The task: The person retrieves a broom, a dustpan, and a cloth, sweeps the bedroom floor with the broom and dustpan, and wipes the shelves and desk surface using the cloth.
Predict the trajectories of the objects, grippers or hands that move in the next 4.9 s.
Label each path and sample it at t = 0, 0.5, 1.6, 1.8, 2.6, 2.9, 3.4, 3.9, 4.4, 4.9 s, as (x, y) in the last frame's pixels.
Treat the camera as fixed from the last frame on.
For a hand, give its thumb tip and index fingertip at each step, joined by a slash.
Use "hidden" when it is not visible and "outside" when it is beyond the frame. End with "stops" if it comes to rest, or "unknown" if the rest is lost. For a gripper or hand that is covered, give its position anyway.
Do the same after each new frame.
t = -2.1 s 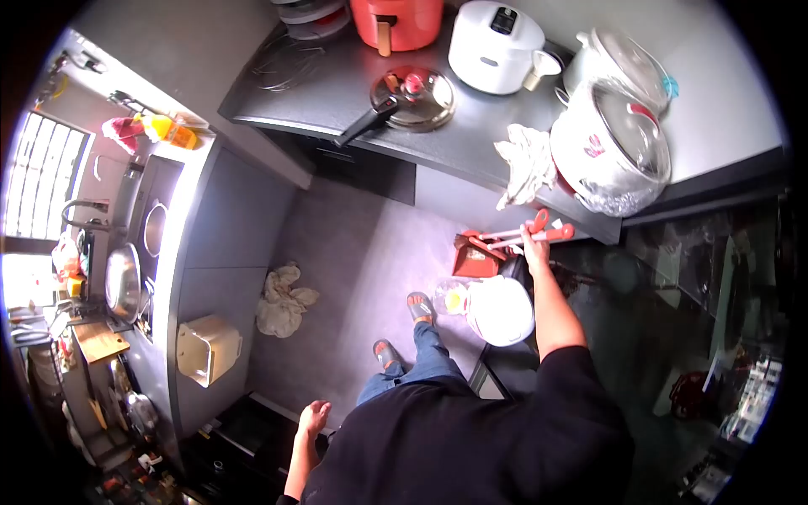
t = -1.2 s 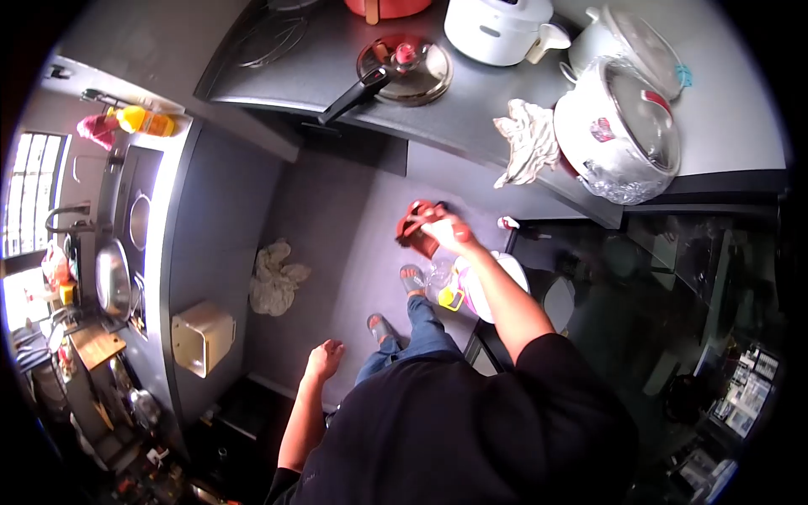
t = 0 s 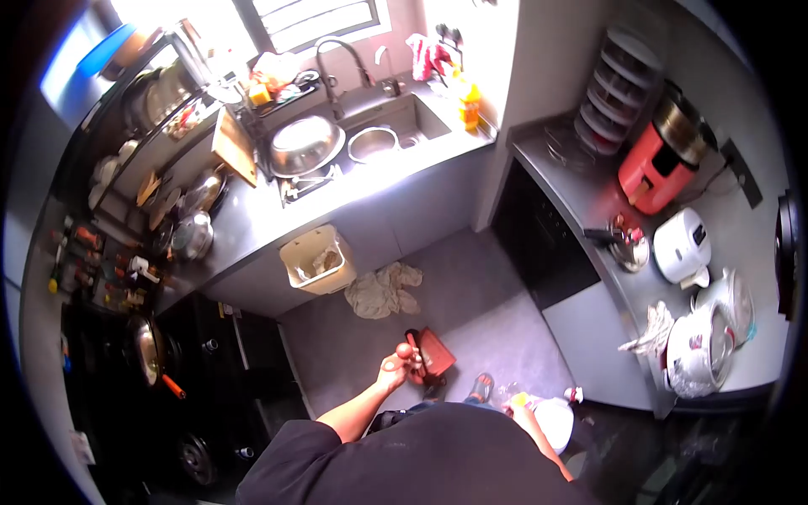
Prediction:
red broom with pink handle: (412, 353) (425, 359) (369, 428) (361, 431) outside outside outside outside outside outside
red long-handled dustpan: (429, 355) (393, 359) (388, 430) (378, 439) (358, 471) outside outside outside outside outside
left hand: (416, 357)/(419, 354) (418, 367)/(424, 357) (383, 419)/(372, 410) (378, 426)/(364, 420) (361, 493)/(360, 495) outside outside outside outside outside
right hand: (497, 418)/(503, 407) (459, 387)/(458, 365) (360, 448)/(360, 442) (357, 445)/(356, 445) outside outside unknown

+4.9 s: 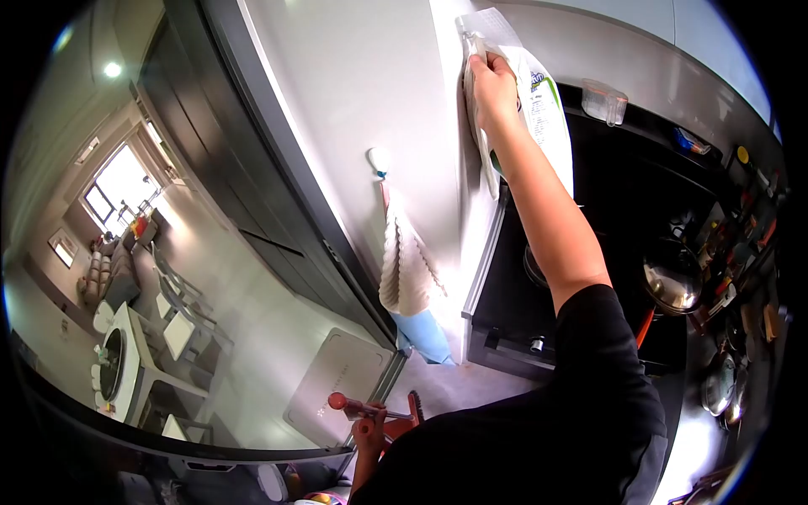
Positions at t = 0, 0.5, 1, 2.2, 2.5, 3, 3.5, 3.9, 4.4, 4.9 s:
red broom with pink handle: (376, 412) (413, 298) (485, 254) (367, 291) (370, 258) (371, 237) (347, 225) (320, 230) (317, 244) (362, 221)
red long-handled dustpan: (398, 428) (441, 411) (453, 382) (365, 392) (374, 372) (397, 375) (390, 355) (364, 353) (360, 349) (374, 341)
ribbed off-white cloth: (408, 263) (408, 263) (408, 263) (429, 292) (425, 279) (405, 281) (396, 269) (372, 276) (386, 262) (405, 265)
white and green paper towel pack: (537, 114) (487, 149) stops
smooth white towel: (481, 126) (511, 210) (511, 204) (435, 204) stops
left hand: (383, 412)/(380, 409) (423, 287)/(421, 285) (499, 217)/(477, 180) (377, 268)/(371, 258) (378, 223)/(370, 216) (380, 207)/(380, 205) (353, 171)/(349, 171) (330, 201)/(326, 201) (321, 208)/(321, 206) (373, 179)/(374, 180)
right hand: (473, 56)/(475, 56) (498, 96)/(471, 98) (502, 102)/(472, 105) (449, 249)/(432, 246) (434, 247)/(420, 248) (402, 240)/(395, 231) (383, 228)/(379, 200) (374, 213)/(367, 210) (371, 191)/(360, 200) (377, 200)/(388, 190)

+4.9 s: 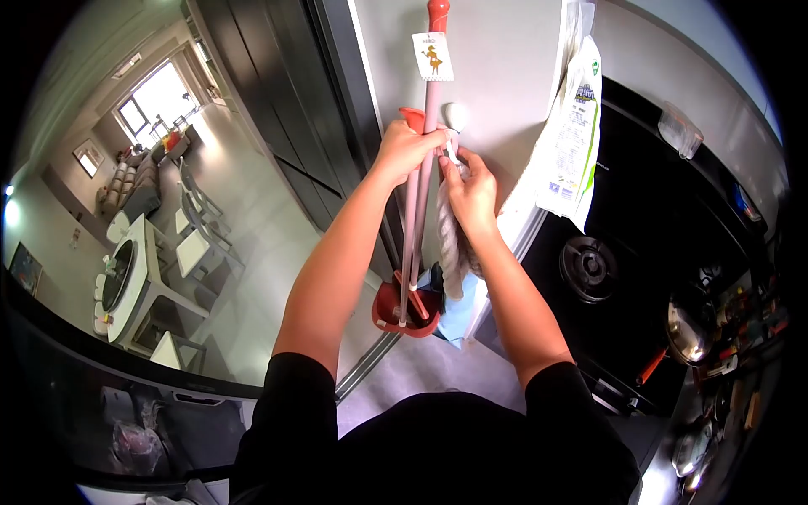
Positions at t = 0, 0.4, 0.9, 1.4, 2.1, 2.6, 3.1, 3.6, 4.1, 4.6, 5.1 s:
red broom with pink handle: (424, 177) (423, 184) (301, 253) (176, 281) (165, 213) (183, 159) (183, 141) (176, 131) (174, 125) (185, 111) (207, 91)
red long-handled dustpan: (407, 308) (409, 307) (343, 312) (215, 281) (188, 192) (200, 148) (200, 128) (191, 122) (187, 118) (195, 107) (218, 89)
ribbed off-white cloth: (454, 234) (452, 233) (363, 293) (297, 257) (205, 157) (211, 138) (217, 129) (241, 134) (221, 127) (224, 128) (235, 118)
left hand: (447, 136)/(447, 137) (447, 149)/(444, 150) (313, 240)/(309, 246) (181, 271)/(182, 279) (161, 212)/(161, 217) (185, 157)/(184, 161) (177, 141)/(178, 143) (173, 131)/(173, 132) (171, 124)/(172, 126) (184, 110)/(184, 112) (204, 90)/(204, 93)
right hand: (446, 159)/(458, 151) (459, 164)/(466, 162) (376, 249)/(373, 250) (321, 244)/(323, 255) (225, 145)/(219, 155) (214, 148)/(216, 144) (218, 138)/(220, 138) (238, 144)/(242, 146) (223, 130)/(224, 133) (226, 130)/(228, 132) (235, 120)/(238, 122)

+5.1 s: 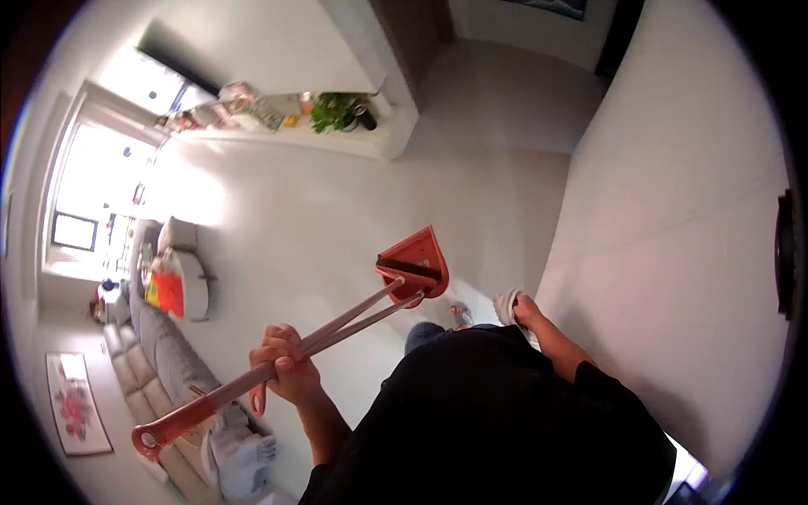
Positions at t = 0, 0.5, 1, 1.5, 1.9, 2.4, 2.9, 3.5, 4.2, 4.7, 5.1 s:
red broom with pink handle: (306, 343) (360, 47) outside outside outside (681, 3) hidden hidden hidden hidden hidden
red long-handled dustpan: (413, 266) (441, 46) outside outside outside (703, 32) hidden hidden hidden hidden hidden
ribbed off-white cloth: (511, 309) (547, 243) (560, 172) (546, 95) (565, 98) (674, 113) (728, 162) (762, 208) hidden hidden hidden
left hand: (282, 362)/(283, 358) (351, 43)/(347, 50) outside outside outside outside unknown
right hand: (504, 306)/(506, 300) (550, 227)/(553, 231) (558, 161)/(560, 164) (548, 91)/(550, 94) (571, 96)/(571, 104) (676, 110)/(677, 120) (671, 153)/(666, 154) (764, 207)/(762, 209) unknown

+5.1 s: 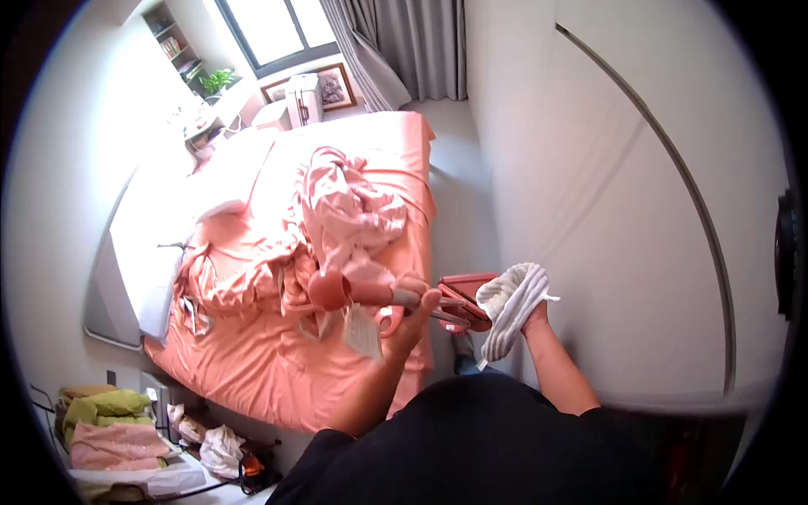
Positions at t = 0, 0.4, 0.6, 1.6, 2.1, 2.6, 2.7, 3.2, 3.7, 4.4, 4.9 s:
red broom with pink handle: (410, 298) (399, 130) (400, 96) (384, 32) (357, 45) (334, 50) (328, 51) (297, 62) (276, 73) (289, 81) (276, 113)
red long-handled dustpan: (465, 300) (447, 111) (440, 83) (400, 25) (369, 42) (349, 46) (342, 47) (307, 59) (274, 74) (269, 95) (315, 172)
ribbed off-white cloth: (513, 306) (497, 188) (498, 165) (456, 79) (453, 57) (379, 67) (371, 69) (323, 60) (299, 76) stops
left hand: (434, 296)/(424, 298) (410, 125)/(404, 131) (408, 92)/(403, 97) (386, 31)/(385, 33) (356, 44)/(356, 44) (332, 49)/(332, 50) (326, 50)/(325, 51) (297, 61)/(295, 64) (281, 71)/(277, 70) (281, 88)/(277, 90) (267, 118)/(261, 120)
right hand: (532, 277)/(517, 267) (493, 153)/(488, 150) (478, 138)/(481, 132) (441, 64)/(440, 64) (440, 52)/(438, 54) (366, 48)/(364, 53) (358, 49)/(355, 53) (312, 46)/(311, 46) (292, 74)/(292, 75) (298, 65)/(298, 72) (292, 101)/(290, 103)

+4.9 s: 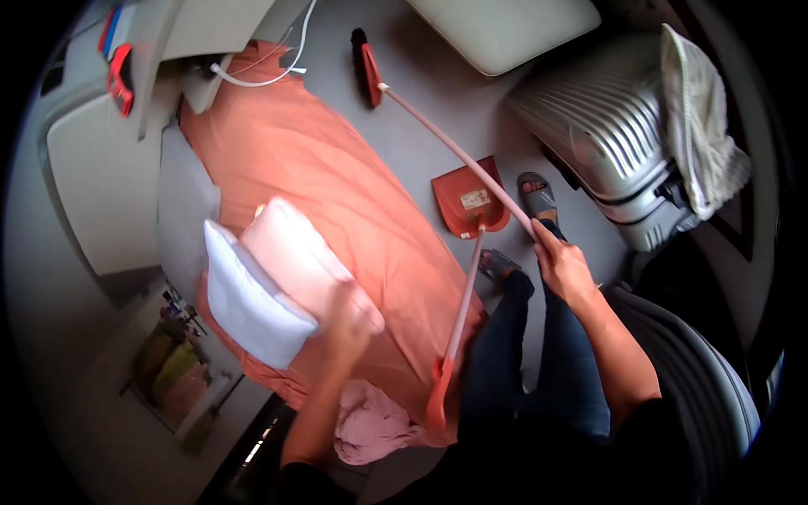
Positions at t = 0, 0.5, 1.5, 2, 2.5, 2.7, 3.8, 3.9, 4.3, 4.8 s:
red broom with pink handle: (467, 162) (354, 103) (335, 95) (326, 91) (344, 103) (326, 67) (325, 83) (311, 87) (348, 102) (353, 115)
left hand: (369, 310)/(352, 282) (307, 153)/(254, 165) (304, 151)/(254, 162) stops
right hand: (540, 249)/(536, 222) (395, 115)/(387, 111) (366, 148)/(365, 130) (351, 146)/(352, 121) (372, 169)/(374, 145) (347, 112)/(356, 98) (339, 132)/(344, 116) (323, 130)/(329, 114) (376, 160)/(374, 135) (388, 167)/(386, 144)

